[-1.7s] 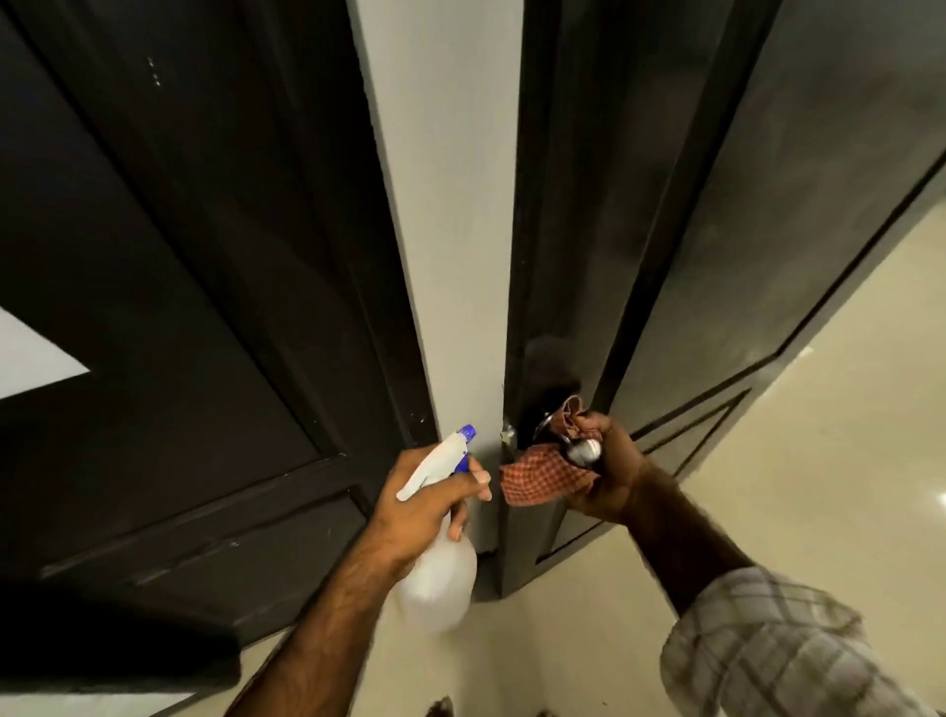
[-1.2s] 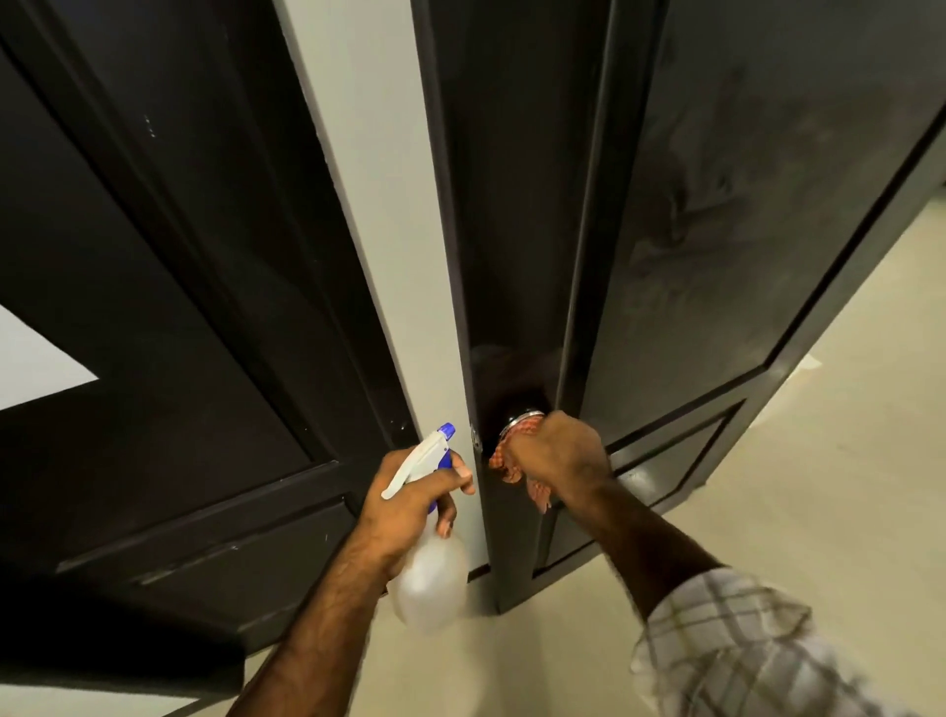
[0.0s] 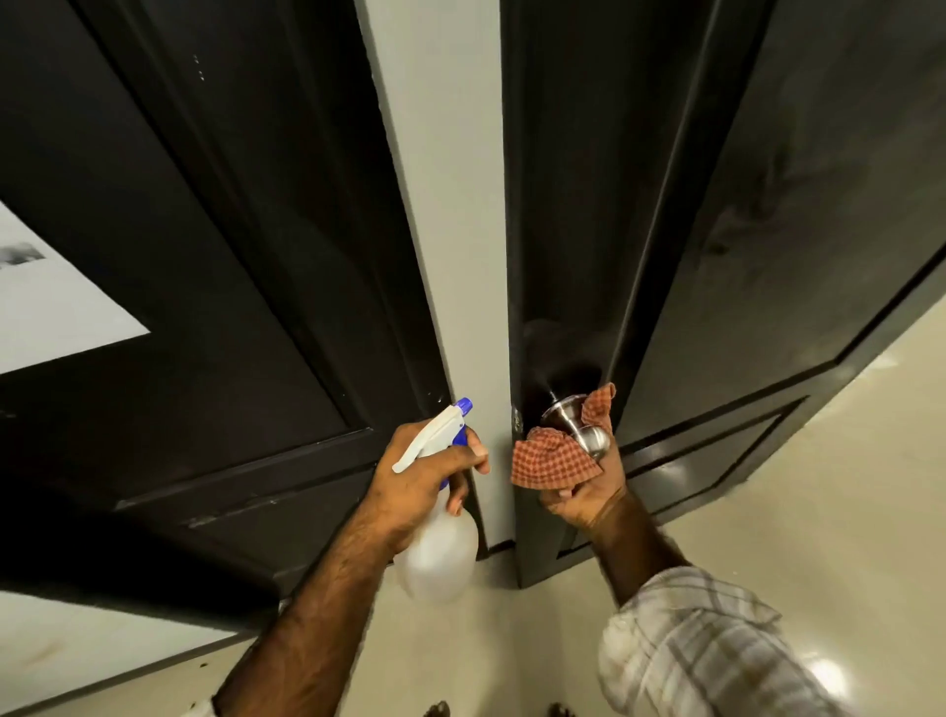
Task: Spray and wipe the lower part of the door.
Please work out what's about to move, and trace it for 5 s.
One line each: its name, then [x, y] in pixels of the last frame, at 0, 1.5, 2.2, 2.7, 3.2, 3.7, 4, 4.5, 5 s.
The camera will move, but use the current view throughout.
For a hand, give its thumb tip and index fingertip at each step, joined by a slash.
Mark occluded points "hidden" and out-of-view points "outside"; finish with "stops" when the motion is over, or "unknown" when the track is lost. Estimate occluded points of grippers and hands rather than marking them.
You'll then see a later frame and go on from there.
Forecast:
white spray bottle with blue nozzle: [438, 514] [382, 513] [397, 507] [317, 501] [420, 491] [483, 488] [502, 486] [476, 495] [493, 499]
red checkered cloth: [559, 452] [538, 465] [615, 406] [598, 410] [540, 463] [644, 422] [566, 447] [601, 493] [598, 423]
dark panelled door with silver knob: [687, 266] [718, 230] [727, 239] [691, 235] [697, 239] [722, 241] [750, 258] [759, 243] [759, 243]
left hand: [481, 447]/[480, 456] [436, 443]/[438, 456] [446, 433]/[453, 445] [365, 432]/[376, 444] [466, 422]/[465, 432] [524, 413]/[511, 416] [544, 414]/[512, 407] [519, 424]/[496, 425] [533, 425]/[507, 425]
right hand: [573, 403]/[531, 438] [546, 408]/[541, 432] [527, 454]/[578, 412] [526, 456]/[568, 411] [561, 398]/[525, 424] [566, 460]/[575, 415] [561, 423]/[574, 444] [591, 504]/[589, 469] [594, 441]/[612, 421]

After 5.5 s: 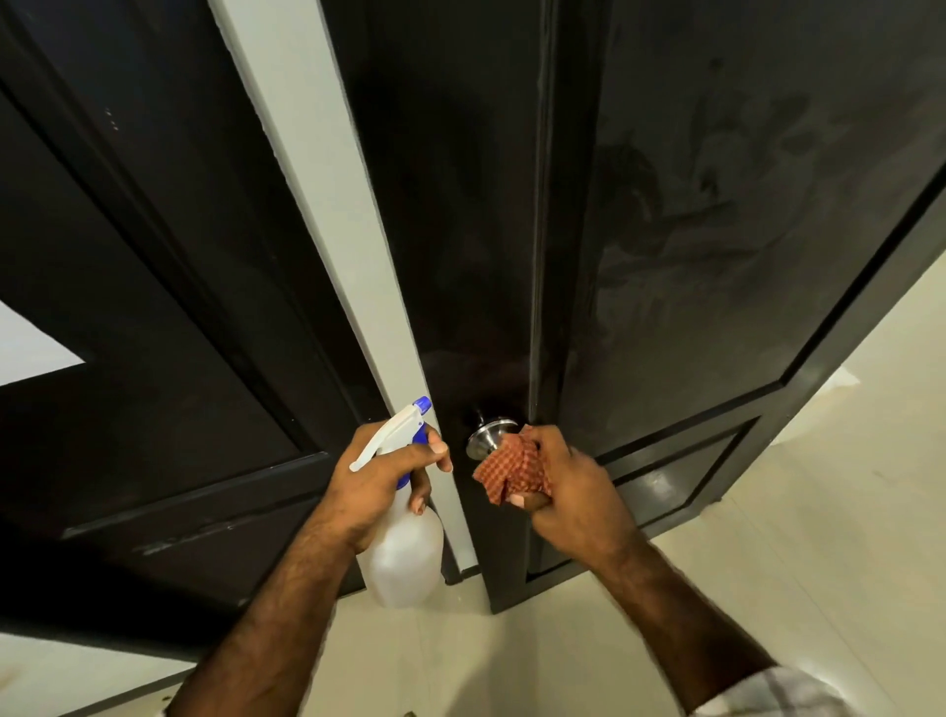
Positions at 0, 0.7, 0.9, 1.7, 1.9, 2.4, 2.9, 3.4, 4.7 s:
white spray bottle with blue nozzle: [402, 519] [422, 529] [426, 531] [397, 533] [388, 529] [323, 500] [299, 495] [285, 494] [375, 500]
red checkered cloth: [513, 467] [499, 478] [509, 469] [506, 449] [529, 455] [477, 439] [532, 436] [531, 451] [509, 434]
dark panelled door with silver knob: [628, 273] [628, 273] [628, 273] [622, 295] [628, 285] [588, 269] [625, 266] [631, 275] [704, 265]
left hand: [440, 445]/[435, 450] [464, 457]/[439, 448] [473, 457]/[444, 449] [441, 460]/[432, 458] [429, 456]/[432, 466] [366, 437]/[377, 451] [345, 441]/[359, 444] [331, 440]/[349, 444] [435, 426]/[435, 442]
right hand: [517, 498]/[524, 431] [510, 500]/[484, 440] [494, 492]/[519, 436] [485, 453]/[510, 433] [541, 399]/[517, 428] [449, 466]/[487, 432] [514, 427]/[507, 429] [524, 444]/[515, 431] [469, 457]/[484, 415]

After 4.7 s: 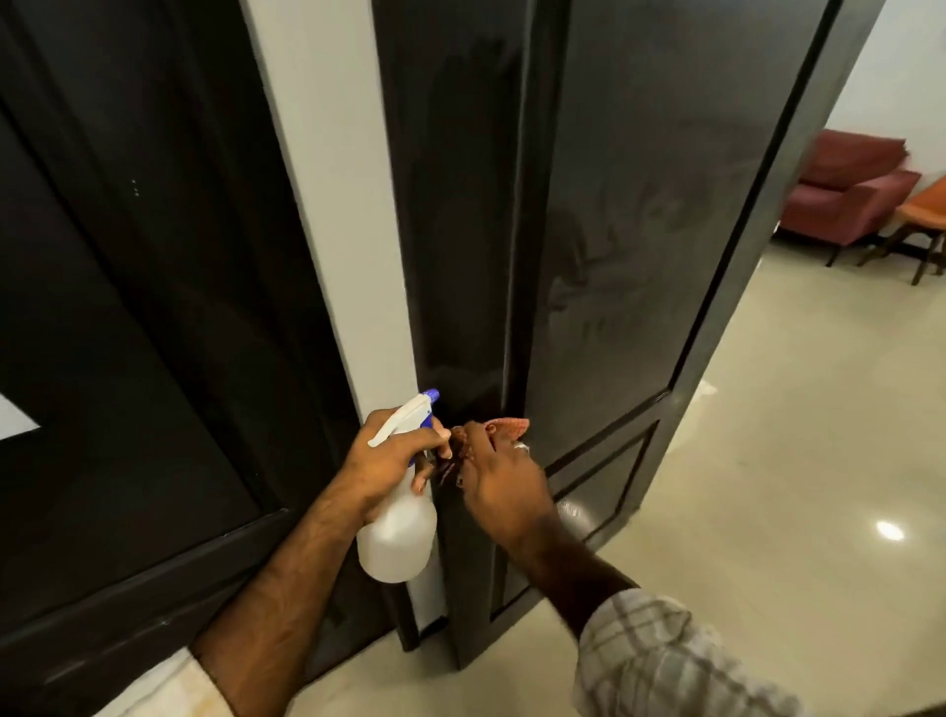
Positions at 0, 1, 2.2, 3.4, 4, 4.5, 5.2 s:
white spray bottle with blue nozzle: [399, 500] [457, 518] [402, 545] [464, 607] outside [801, 694] [720, 536]
red checkered cloth: [494, 436] [489, 509] [516, 517] [633, 644] outside outside [844, 654]
dark panelled door with silver knob: [621, 288] [631, 273] [598, 293] [670, 398] [930, 466] outside outside
left hand: [444, 428]/[445, 442] [486, 437]/[468, 432] [432, 466]/[424, 474] [515, 550]/[516, 556] [769, 667]/[757, 674] [893, 669]/[888, 678] [801, 532]/[789, 536]
right hand: [463, 461]/[470, 425] [489, 439]/[492, 438] [505, 493]/[520, 457] [636, 597]/[645, 565] outside outside [874, 667]/[862, 652]

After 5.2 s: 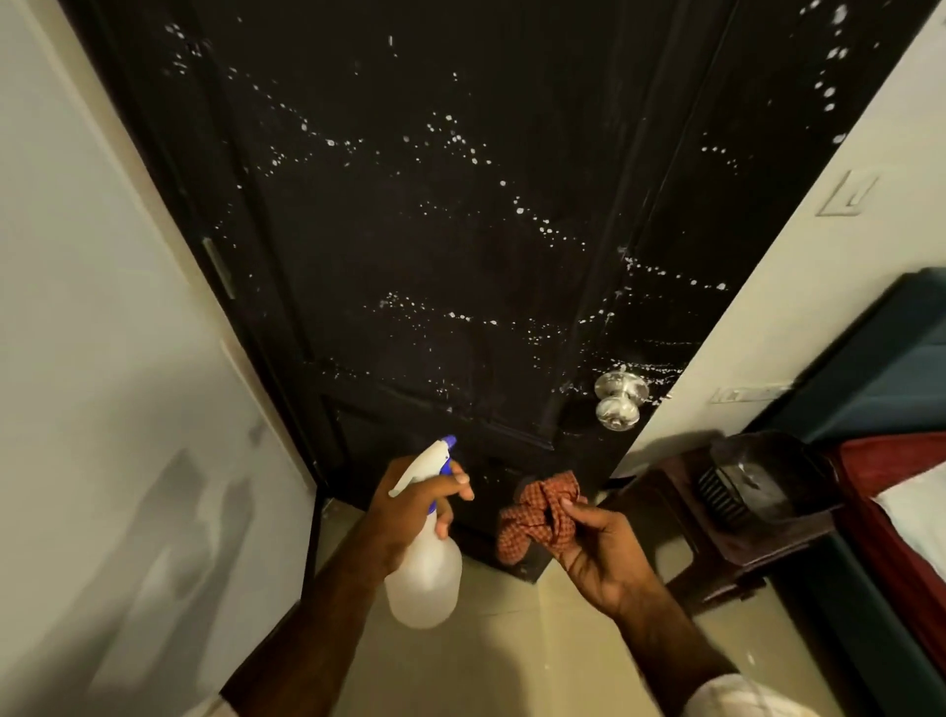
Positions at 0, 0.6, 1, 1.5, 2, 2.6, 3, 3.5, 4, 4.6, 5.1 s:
white spray bottle with blue nozzle: [424, 544] [299, 536] [355, 509] [405, 464] [358, 420] [385, 381] [464, 403] [501, 268] outside outside outside
red checkered cloth: [538, 516] [512, 438] [533, 444] [523, 401] [509, 353] [538, 328] [570, 309] [708, 119] outside hidden hidden
left hand: [466, 478]/[459, 482] [331, 453]/[341, 462] [386, 433]/[389, 442] [431, 384]/[424, 400] [409, 353]/[407, 368] [445, 320]/[444, 333] [532, 339]/[515, 326] [568, 161]/[558, 197] outside unknown
right hand: [556, 513]/[540, 498] [551, 420]/[498, 409] [508, 424]/[495, 433] [533, 388]/[512, 381] [516, 359]/[502, 340] [587, 274]/[555, 281] [612, 281]/[579, 262] [727, 102]/[699, 62] outside unknown

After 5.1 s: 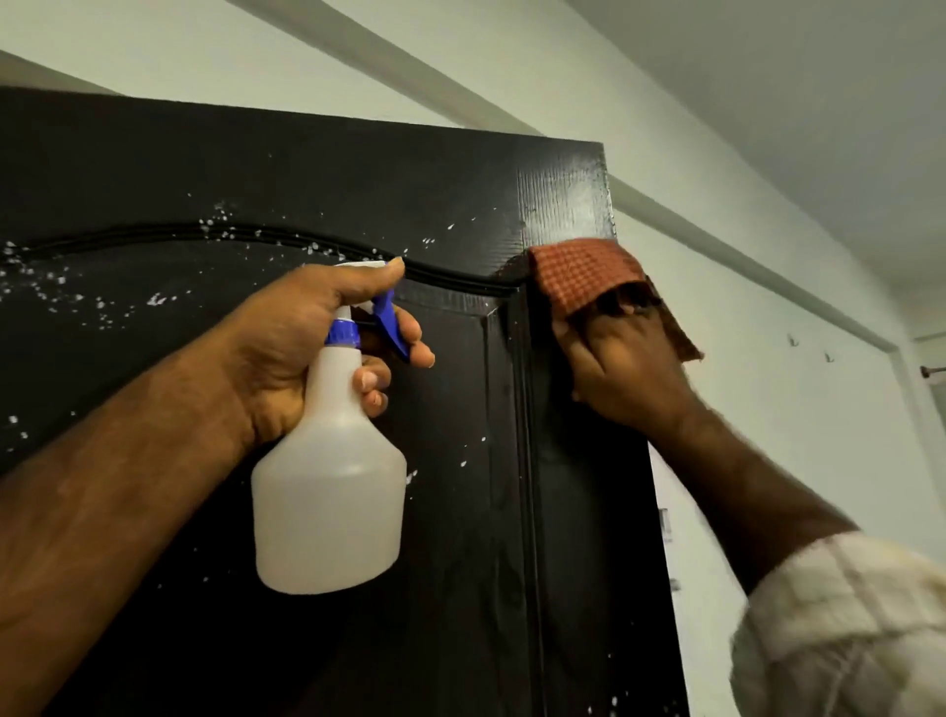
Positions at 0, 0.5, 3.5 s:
white spray bottle with blue nozzle: [333, 446] [320, 425] [124, 309]
red checkered cloth: [603, 281] [534, 316] [277, 208]
left hand: [406, 268]/[422, 335] [398, 260]/[406, 323] [221, 216]/[231, 226]
right hand: [561, 321]/[568, 330] [537, 318]/[540, 336] [281, 243]/[242, 215]

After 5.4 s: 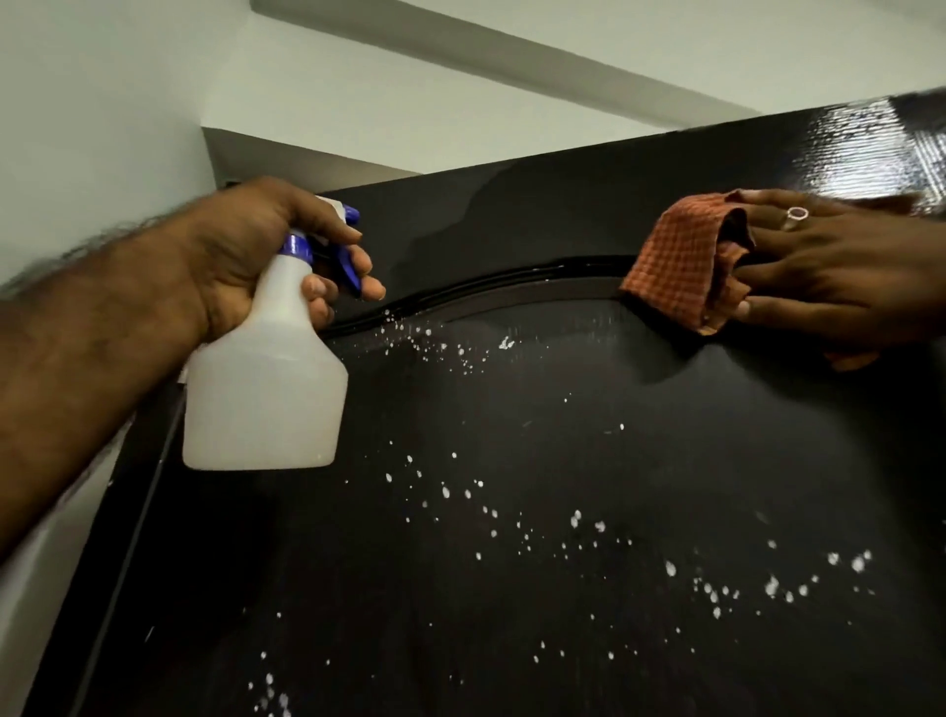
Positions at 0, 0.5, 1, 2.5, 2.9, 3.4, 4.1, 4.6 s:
white spray bottle with blue nozzle: hidden [275, 381] [276, 380] [175, 404] [170, 418] [174, 410] [159, 421] [112, 469]
red checkered cloth: hidden [492, 260] [587, 255] [378, 222] [269, 249] [289, 213] [335, 294] [270, 347]

